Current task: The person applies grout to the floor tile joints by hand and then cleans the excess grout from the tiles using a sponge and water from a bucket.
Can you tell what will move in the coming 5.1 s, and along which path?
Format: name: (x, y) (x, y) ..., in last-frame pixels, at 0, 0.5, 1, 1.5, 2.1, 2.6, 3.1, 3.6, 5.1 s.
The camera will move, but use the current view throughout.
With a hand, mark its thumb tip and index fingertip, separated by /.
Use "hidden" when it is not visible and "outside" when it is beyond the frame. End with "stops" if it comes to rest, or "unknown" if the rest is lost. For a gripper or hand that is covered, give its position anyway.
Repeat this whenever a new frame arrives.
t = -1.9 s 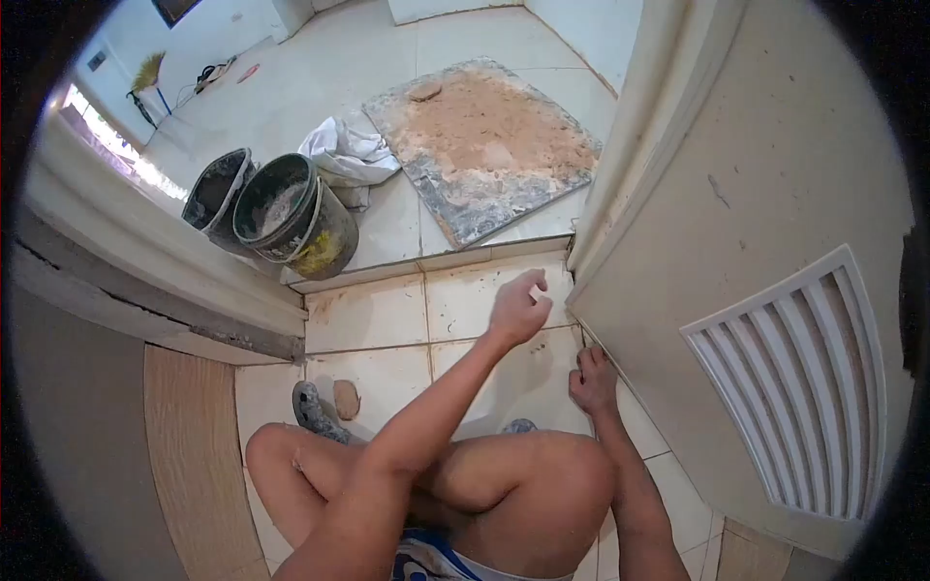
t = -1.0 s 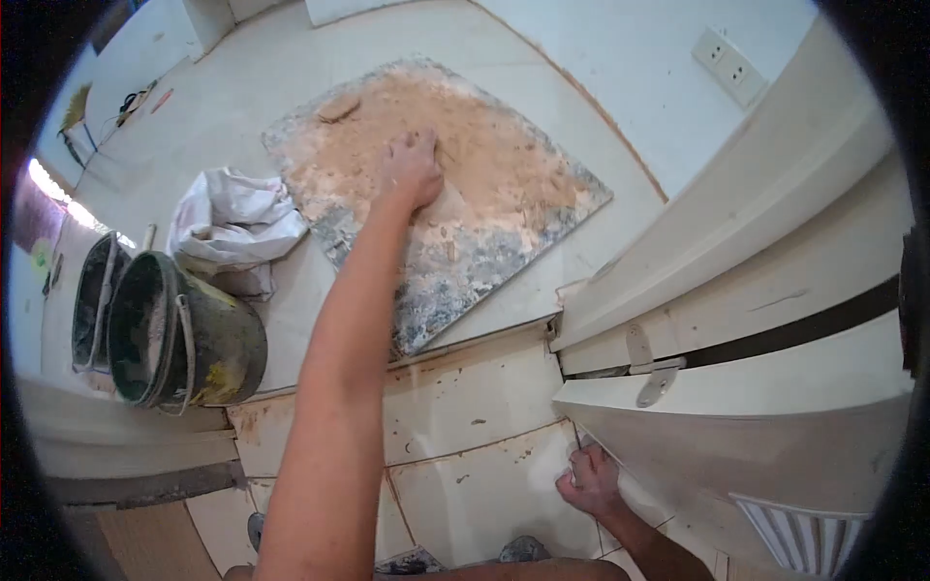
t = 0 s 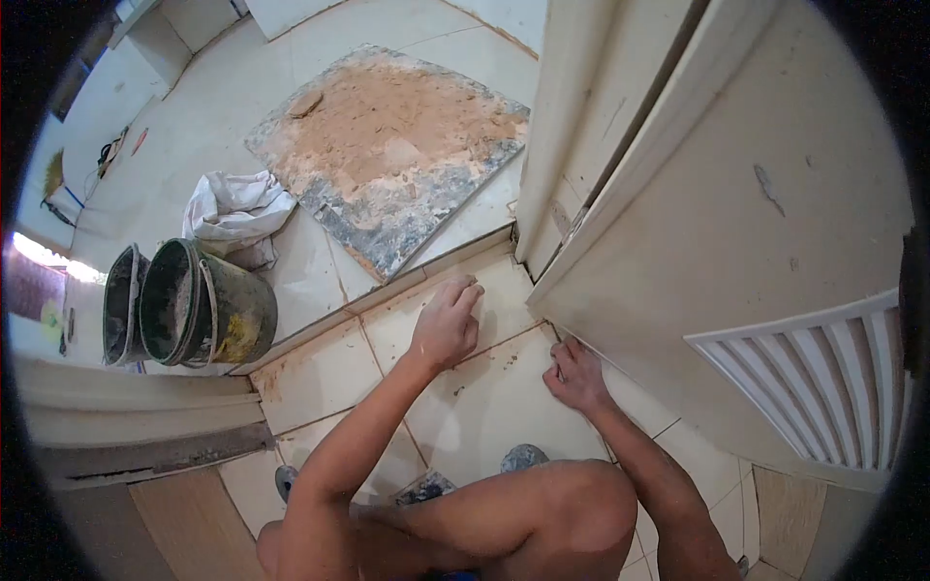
left hand: (466, 317)/(479, 291) (446, 350)/(445, 330) (396, 334)/(391, 321) (429, 329)/(426, 316) (484, 284)/(471, 272) (482, 301)/(473, 291) (497, 289)/(493, 281) (481, 292)/(471, 290) (455, 287)/(455, 276)
right hand: (554, 371)/(555, 355) (555, 372)/(556, 353) (552, 394)/(554, 376) (563, 383)/(568, 366) stops

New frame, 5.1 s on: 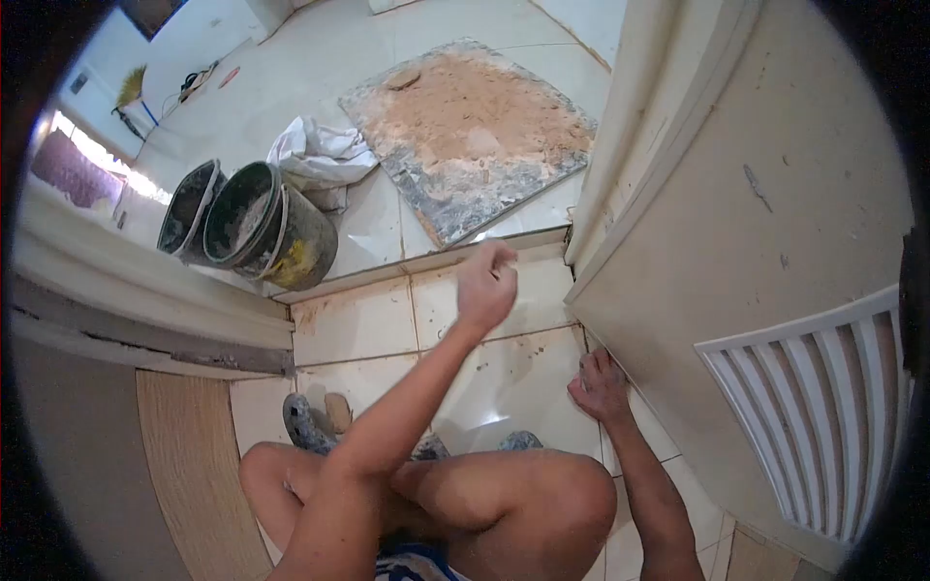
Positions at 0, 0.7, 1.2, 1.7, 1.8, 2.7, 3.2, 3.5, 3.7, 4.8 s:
left hand: (505, 265)/(507, 255) (488, 135)/(491, 101) (456, 222)/(446, 184) (437, 238)/(437, 196) (446, 240)/(449, 197) (509, 290)/(494, 258) (537, 273)/(530, 269) (555, 279)/(548, 272) (551, 286)/(551, 277) (525, 279)/(528, 261)

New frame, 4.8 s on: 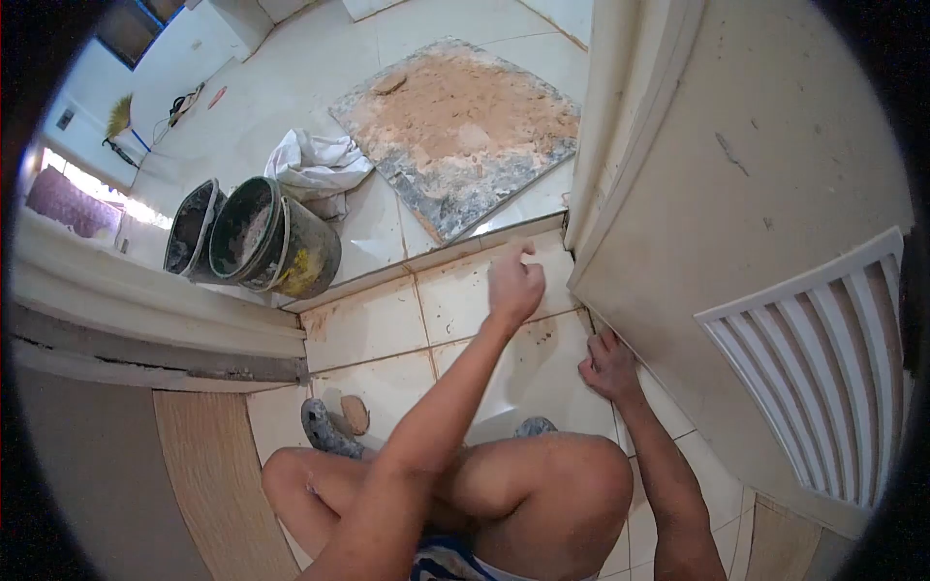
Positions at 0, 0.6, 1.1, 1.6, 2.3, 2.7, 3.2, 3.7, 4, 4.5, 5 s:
left hand: (526, 267)/(527, 250) (471, 115)/(451, 90) (463, 112)/(463, 81) (497, 151)/(515, 131) (544, 263)/(548, 254) (517, 271)/(516, 259) (532, 262)/(539, 252) (516, 262)/(516, 257) (495, 298)/(497, 286) (486, 296)/(494, 262) (504, 285)/(519, 253)

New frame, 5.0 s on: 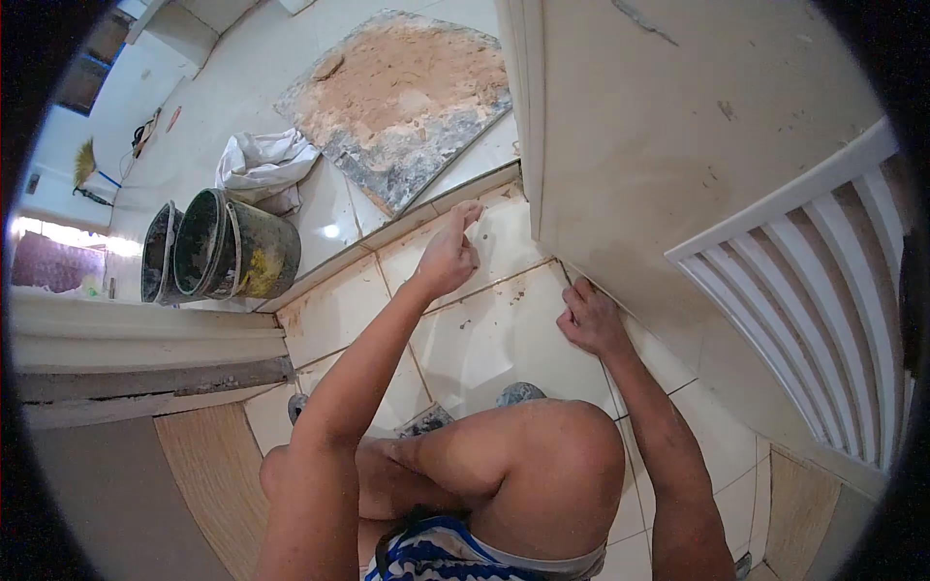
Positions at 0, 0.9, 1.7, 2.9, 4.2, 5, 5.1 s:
left hand: (462, 248)/(473, 212) (472, 248)/(465, 215) (478, 228)/(475, 199) (489, 221)/(497, 208) (483, 224)/(484, 217) (390, 100)/(387, 83) (395, 95)/(389, 78)

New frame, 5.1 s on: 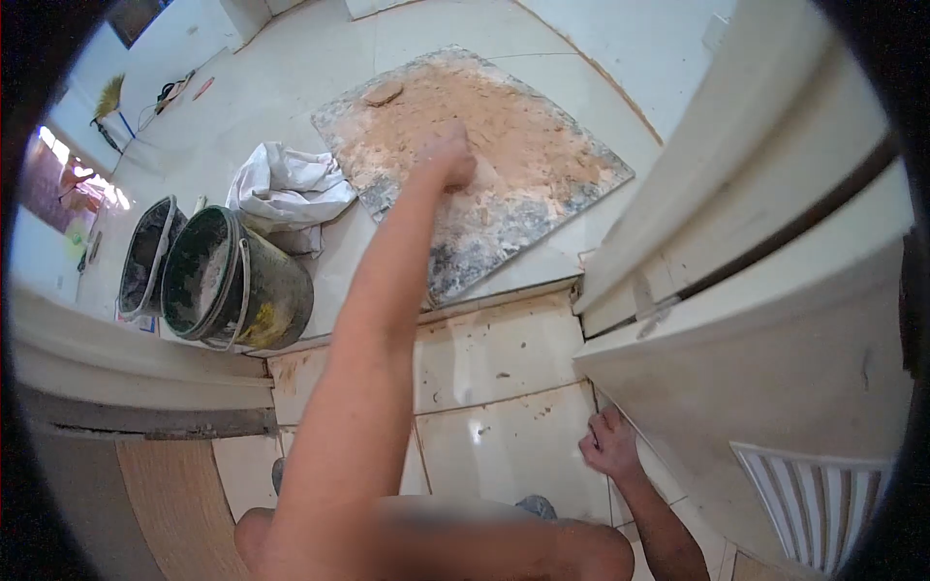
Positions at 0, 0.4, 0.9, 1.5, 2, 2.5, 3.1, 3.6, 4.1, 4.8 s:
left hand: (461, 156)/(457, 133) (465, 157)/(462, 136) (483, 177)/(484, 160) (520, 351)/(556, 321) (508, 348)/(531, 321) (534, 341)/(565, 322) (519, 340)/(543, 319) (523, 346)/(551, 322) (549, 335)/(582, 315) (507, 340)/(549, 326)

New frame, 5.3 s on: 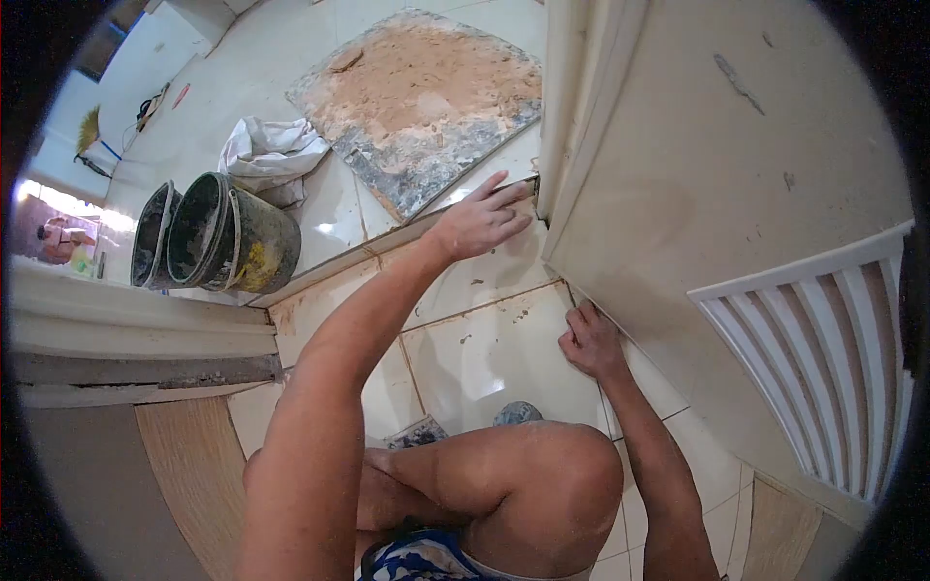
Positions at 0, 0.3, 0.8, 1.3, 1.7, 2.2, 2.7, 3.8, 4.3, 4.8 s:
left hand: (508, 230)/(523, 218) (516, 218)/(530, 208) (498, 232)/(533, 217) (507, 234)/(544, 216) (501, 239)/(534, 222) (444, 255)/(463, 234) (509, 227)/(525, 209) (465, 257)/(471, 242) (469, 280)/(473, 259) (470, 248)/(473, 223)

